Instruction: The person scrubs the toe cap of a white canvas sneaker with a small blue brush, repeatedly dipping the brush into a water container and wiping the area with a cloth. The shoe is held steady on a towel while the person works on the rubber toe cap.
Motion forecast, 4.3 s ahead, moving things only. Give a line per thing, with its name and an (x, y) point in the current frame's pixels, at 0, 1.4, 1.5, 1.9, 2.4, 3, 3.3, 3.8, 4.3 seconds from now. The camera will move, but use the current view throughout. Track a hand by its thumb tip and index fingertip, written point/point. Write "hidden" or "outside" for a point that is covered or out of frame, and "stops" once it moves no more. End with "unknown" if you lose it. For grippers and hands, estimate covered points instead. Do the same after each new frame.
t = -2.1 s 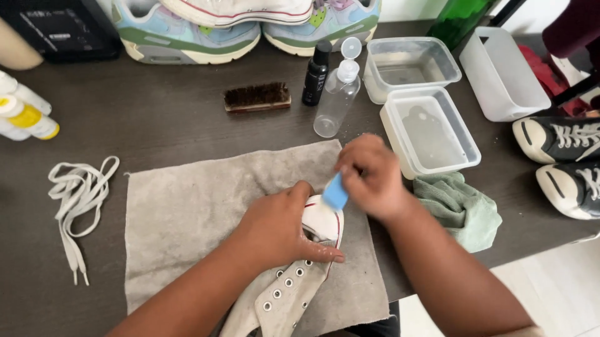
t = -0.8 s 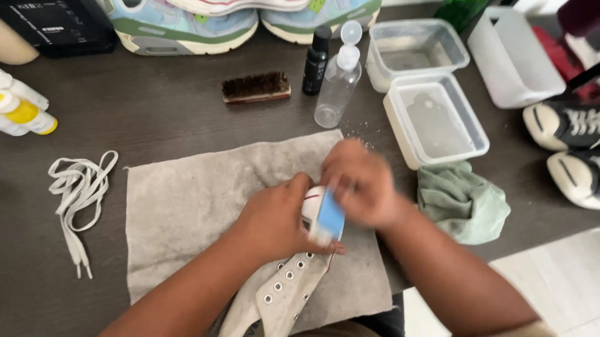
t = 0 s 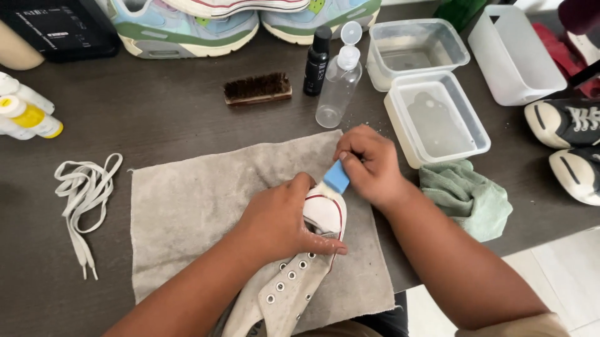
small blue brush: (337, 177) (332, 201) (331, 218) (334, 192) (334, 205) (338, 184) (339, 179) (340, 214) (339, 187)
right hand: (342, 152)/(338, 160) (329, 169)/(321, 179) (326, 184)/(316, 192) (340, 164)/(330, 173) (341, 175)/(326, 180) (347, 158)/(335, 165) (350, 155)/(340, 159) (352, 194)/(328, 185) (355, 164)/(336, 167)

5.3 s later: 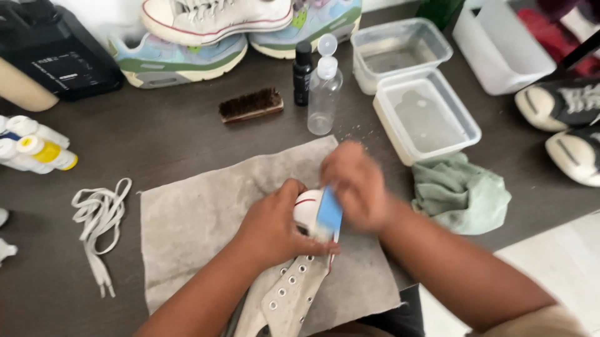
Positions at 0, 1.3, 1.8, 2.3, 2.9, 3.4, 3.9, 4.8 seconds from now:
small blue brush: (328, 213) (332, 214) (336, 201) (328, 208) (333, 188) (333, 223) (325, 186) (326, 196)
right hand: (343, 189)/(325, 186) (335, 185)/(320, 190) (343, 177)/(334, 180) (342, 185)/(334, 191) (344, 162)/(331, 167) (336, 193)/(320, 195) (334, 161)/(332, 171) (329, 170)/(334, 176)

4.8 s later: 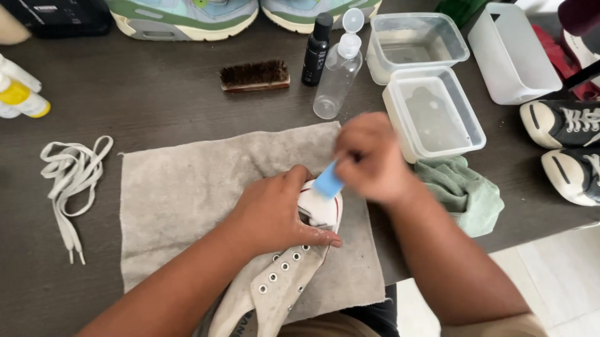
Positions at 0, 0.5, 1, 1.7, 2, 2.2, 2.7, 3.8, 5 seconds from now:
small blue brush: (328, 182) (319, 191) (321, 195) (327, 182) (319, 196) (306, 213) (329, 171) (330, 201) (329, 206)
right hand: (336, 154)/(339, 161) (327, 163)/(328, 168) (326, 166)/(327, 172) (336, 156)/(338, 162) (327, 167)/(329, 172) (316, 180)/(321, 187) (347, 147)/(351, 155) (327, 171)/(331, 180) (330, 172)/(337, 182)

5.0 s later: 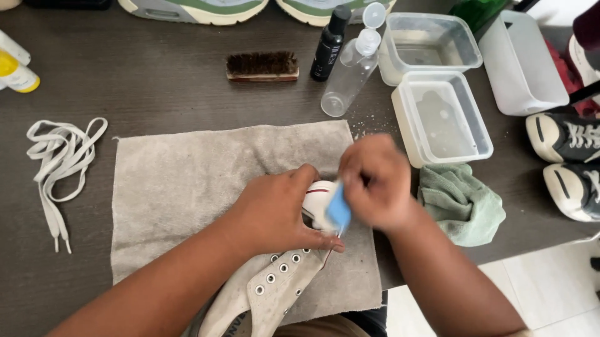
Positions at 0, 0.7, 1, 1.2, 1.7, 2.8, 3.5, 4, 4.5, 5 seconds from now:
small blue brush: (337, 209) (326, 232) (335, 211) (348, 175) (346, 213) (351, 206) (343, 183) (338, 180) (323, 218) (347, 174)
left hand: (338, 248)/(314, 186) (320, 228)/(308, 189) (335, 245)/(312, 186) (340, 247)/(314, 187) (334, 249)/(310, 184) (336, 248)/(311, 183) (337, 254)/(314, 186) stops
right hand: (341, 174)/(347, 184) (328, 199)/(333, 203) (340, 180)/(344, 187) (360, 147)/(361, 159) (344, 179)/(344, 186) (347, 177)/(352, 183) (345, 152)/(352, 165) (344, 153)/(346, 161) (320, 186)/(327, 193) (352, 145)/(361, 158)

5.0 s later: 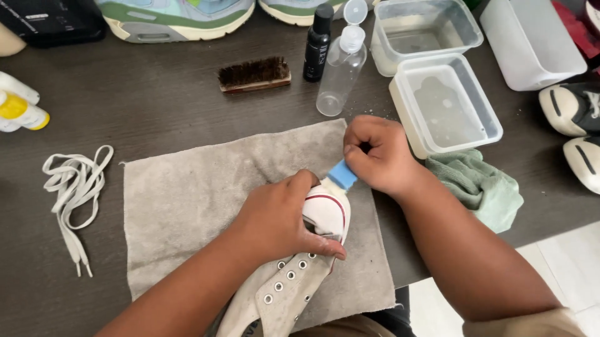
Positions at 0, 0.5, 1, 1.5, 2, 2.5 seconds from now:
small blue brush: (342, 174) (325, 211) (338, 180) (329, 195) (327, 215) (345, 180)
right hand: (345, 143)/(355, 156) (318, 175)/(328, 185) (337, 153)/(346, 160) (328, 163)/(335, 172) (321, 180)/(330, 190) (355, 153)/(357, 160)

